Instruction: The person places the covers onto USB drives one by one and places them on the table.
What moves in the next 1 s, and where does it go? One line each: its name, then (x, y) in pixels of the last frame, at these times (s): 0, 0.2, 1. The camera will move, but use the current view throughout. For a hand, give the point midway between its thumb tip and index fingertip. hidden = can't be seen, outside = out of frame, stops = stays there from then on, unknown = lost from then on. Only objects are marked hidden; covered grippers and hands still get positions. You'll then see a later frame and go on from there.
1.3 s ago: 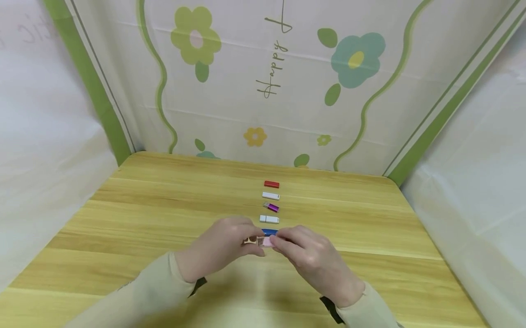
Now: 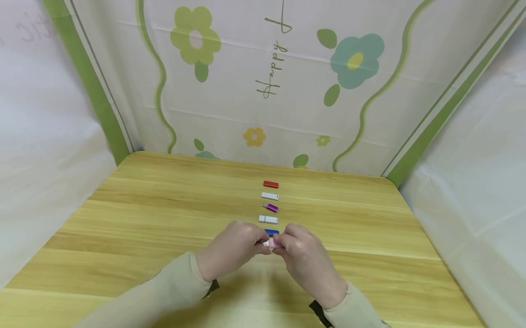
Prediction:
pink USB drive: (273, 243) (273, 244) (268, 254)

